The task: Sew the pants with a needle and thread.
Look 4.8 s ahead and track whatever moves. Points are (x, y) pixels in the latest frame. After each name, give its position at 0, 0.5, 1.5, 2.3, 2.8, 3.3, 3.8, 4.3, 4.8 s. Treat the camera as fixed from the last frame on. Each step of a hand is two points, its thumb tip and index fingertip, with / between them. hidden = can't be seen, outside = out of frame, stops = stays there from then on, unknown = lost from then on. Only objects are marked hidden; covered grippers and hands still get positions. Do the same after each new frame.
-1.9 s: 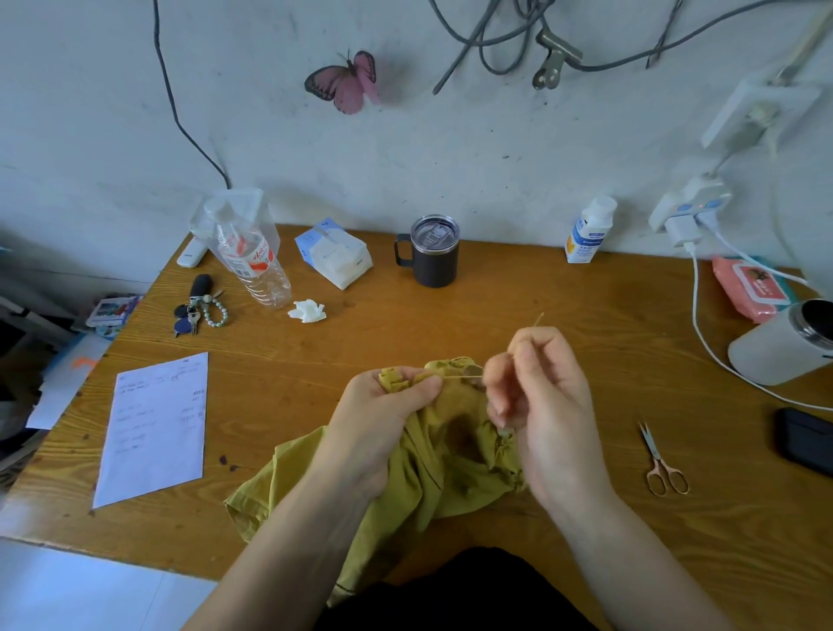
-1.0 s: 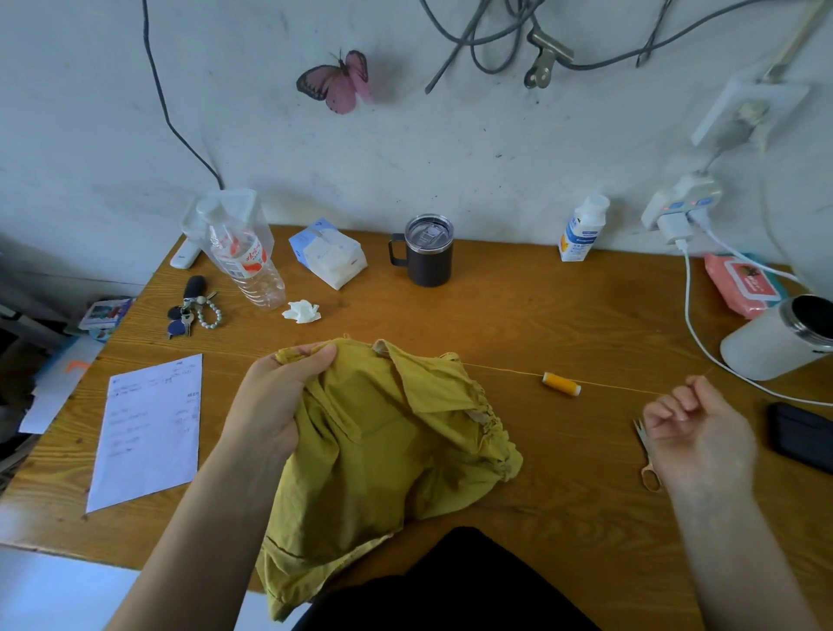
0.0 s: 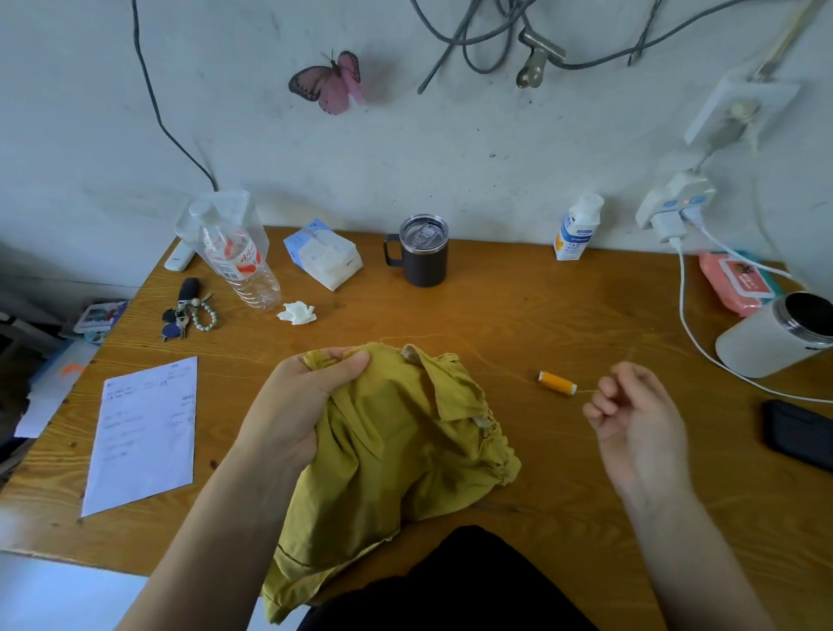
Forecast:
mustard yellow pants: (384, 449) (385, 464) (389, 470) (399, 471) (399, 479) stops
sewing needle with yellow thread: (617, 368) (429, 377) (431, 387) (446, 393) (464, 406) (453, 405) (451, 392) stops
left hand: (371, 357)/(377, 360) (405, 387)/(417, 380) (419, 391)/(431, 395) (429, 388)/(432, 397) (446, 423)/(454, 420) (455, 424)/(461, 419) (447, 411)/(456, 407) (455, 406)/(464, 406) (460, 402)/(471, 412)
right hand: (619, 366)/(612, 368) (444, 377)/(418, 372) (440, 396)/(411, 400) (449, 397)/(444, 415) (464, 420)/(466, 428) (449, 417)/(461, 428) (459, 404)/(458, 392) (440, 392)/(442, 390) (454, 380)/(445, 389)

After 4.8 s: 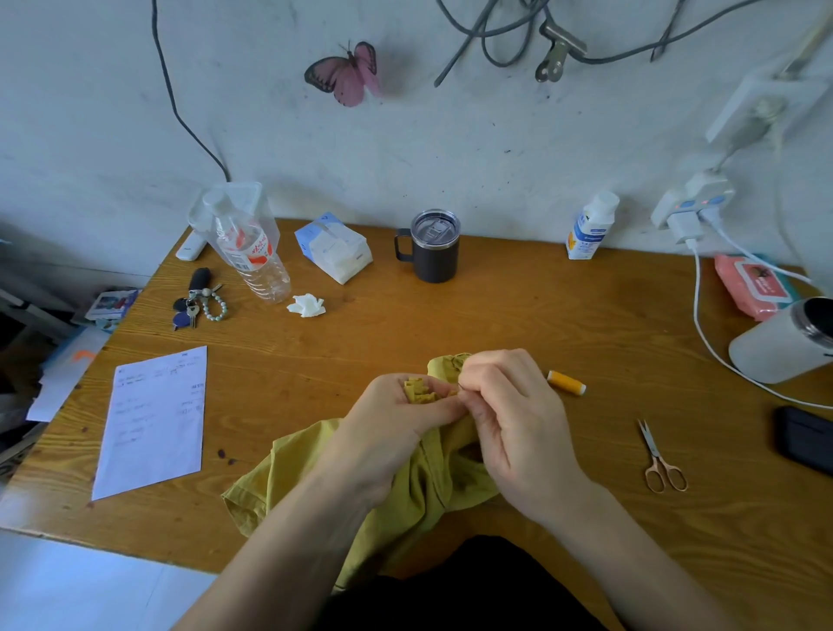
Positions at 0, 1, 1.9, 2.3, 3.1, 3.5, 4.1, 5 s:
mustard yellow pants: (414, 475) (412, 476) (387, 446) (385, 447) (397, 454) (399, 461) (405, 460) (417, 471)
sewing needle with yellow thread: (458, 389) (452, 390) (698, 364) (741, 390) (551, 336) (443, 375) (444, 377) (451, 389)
left hand: (472, 398)/(484, 408) (463, 403)/(473, 426) (364, 352)/(369, 351) (358, 348)/(360, 349) (404, 363)/(419, 361) (420, 371)/(440, 368) (427, 377)/(446, 377) (445, 387)/(450, 393)
right hand: (467, 376)/(457, 385) (465, 376)/(449, 384) (694, 366)/(691, 363) (737, 396)/(738, 390) (550, 350)/(535, 365) (448, 376)/(441, 383) (449, 379)/(441, 379) (449, 388)/(441, 395)

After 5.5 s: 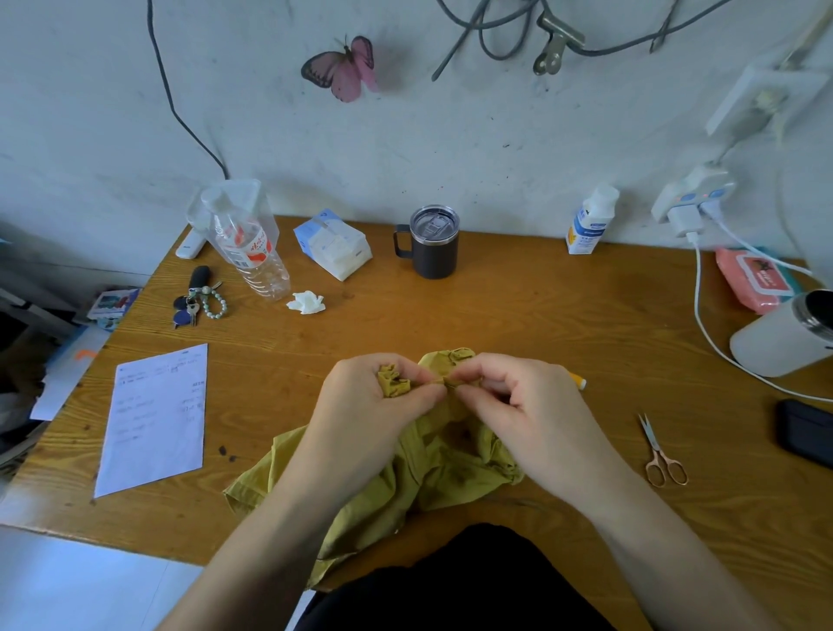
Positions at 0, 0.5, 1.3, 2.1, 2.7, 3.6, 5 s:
mustard yellow pants: (414, 462) (416, 462) (415, 466) (414, 468) (411, 470) (403, 449) (390, 446)
sewing needle with yellow thread: (449, 381) (456, 385) (475, 397) (456, 391) (446, 389) (557, 329) (632, 332)
left hand: (440, 379)/(446, 386) (451, 387)/(455, 397) (462, 414)/(470, 407) (468, 415)/(479, 414) (467, 404)/(472, 406) (406, 369)/(415, 369) (372, 349)/(377, 348)
right hand: (450, 380)/(431, 372) (452, 383)/(445, 395) (476, 416)/(470, 413) (464, 393)/(458, 383) (453, 378)/(449, 386) (555, 333)/(547, 342) (632, 335)/(620, 339)

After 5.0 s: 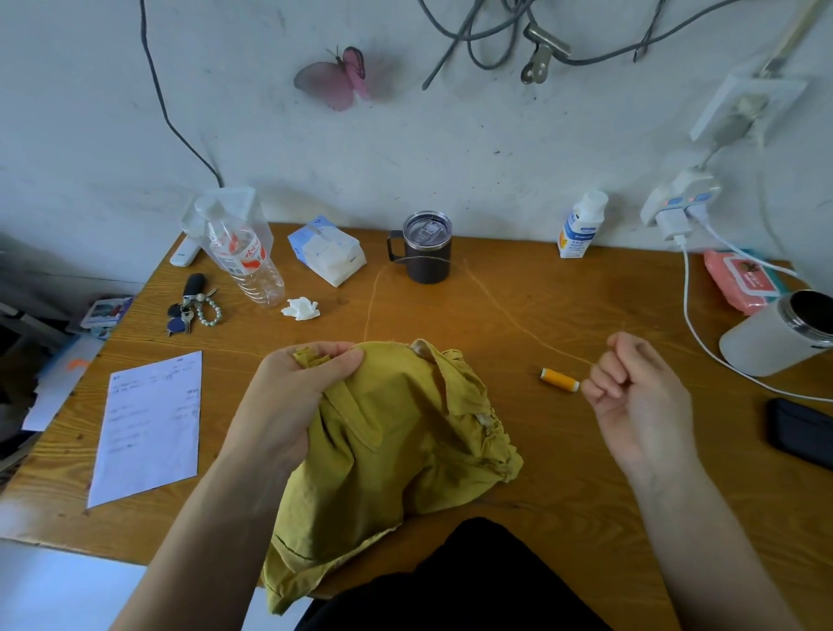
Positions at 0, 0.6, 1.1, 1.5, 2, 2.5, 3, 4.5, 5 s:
mustard yellow pants: (383, 449) (387, 459) (390, 462) (393, 463) (398, 463) (408, 470) (407, 466) (406, 471) (412, 474)
sewing needle with yellow thread: (620, 333) (417, 370) (422, 368) (430, 384) (446, 390) (451, 386) (450, 381) (444, 384) (450, 388)
left hand: (365, 353)/(369, 353) (407, 366)/(420, 364) (412, 367)/(425, 364) (421, 381)/(435, 384) (432, 393)/(438, 378) (447, 388)/(456, 393) (441, 381)/(450, 382) (457, 402)/(463, 399) (476, 401)/(476, 404)
right hand: (620, 336)/(608, 341) (417, 371)/(417, 379) (429, 370)/(421, 370) (438, 385)/(416, 335) (452, 394)/(442, 404) (450, 387)/(446, 394) (451, 381)/(443, 392) (461, 388)/(466, 365) (465, 368)/(460, 378)

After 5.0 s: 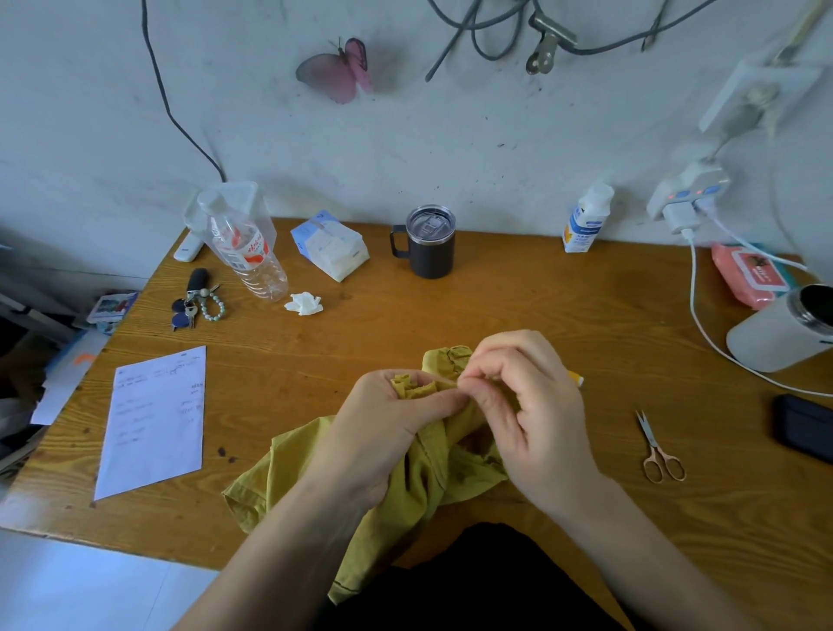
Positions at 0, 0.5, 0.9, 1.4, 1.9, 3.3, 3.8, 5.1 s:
mustard yellow pants: (414, 468) (418, 469) (420, 467) (424, 460) (403, 440) (398, 451) (397, 455) (413, 460)
sewing needle with yellow thread: (453, 383) (465, 382) (460, 378) (532, 326) (675, 353) (456, 373) (439, 369) (464, 378)
left hand: (479, 396)/(479, 399) (476, 388)/(482, 398) (473, 390)/(481, 403) (461, 390)/(470, 400) (388, 347)/(400, 349) (417, 362)/(428, 362) (426, 366)/(435, 364) (444, 376)/(453, 382)
right hand: (468, 362)/(463, 372) (481, 367)/(467, 374) (473, 365)/(465, 368) (522, 330)/(507, 346) (672, 356)/(667, 358) (457, 369)/(451, 377) (448, 370)/(439, 372) (460, 382)/(451, 390)

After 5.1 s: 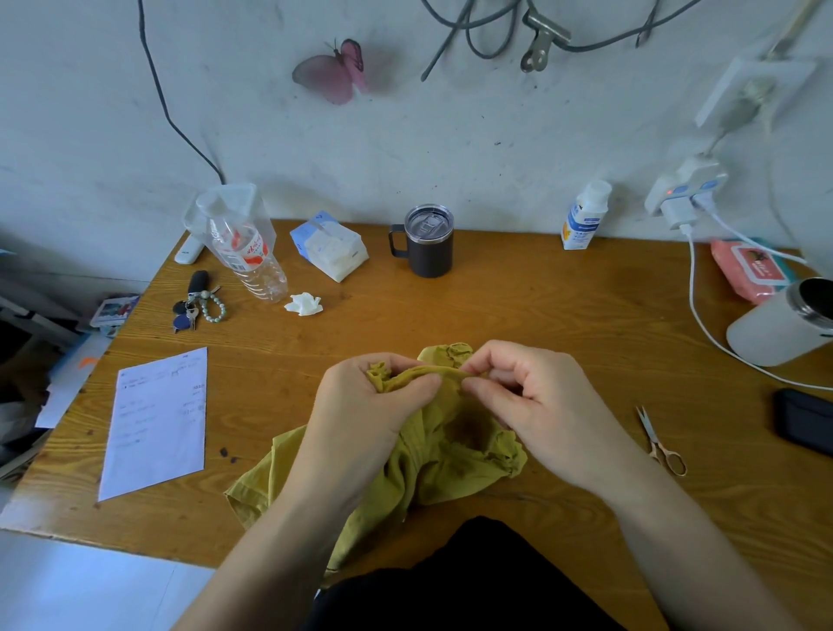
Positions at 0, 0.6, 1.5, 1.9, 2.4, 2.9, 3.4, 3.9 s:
mustard yellow pants: (410, 455) (412, 456) (422, 468) (424, 468) (424, 466) (427, 469) (408, 443) (395, 433)
sewing needle with yellow thread: (459, 373) (466, 377) (478, 386) (464, 388) (461, 380) (465, 381) (611, 311) (720, 342)
left hand: (440, 372)/(449, 378) (450, 375)/(459, 380) (483, 403)/(493, 402) (485, 395)/(499, 404) (477, 386)/(491, 391) (475, 389)/(487, 404) (413, 354)/(428, 356) (390, 337)/(405, 337)
right hand: (456, 378)/(448, 385) (466, 377)/(464, 400) (478, 393)/(483, 393) (481, 379)/(472, 367) (465, 370)/(462, 375) (468, 369)/(459, 377) (605, 318)/(598, 320) (723, 352)/(721, 342)

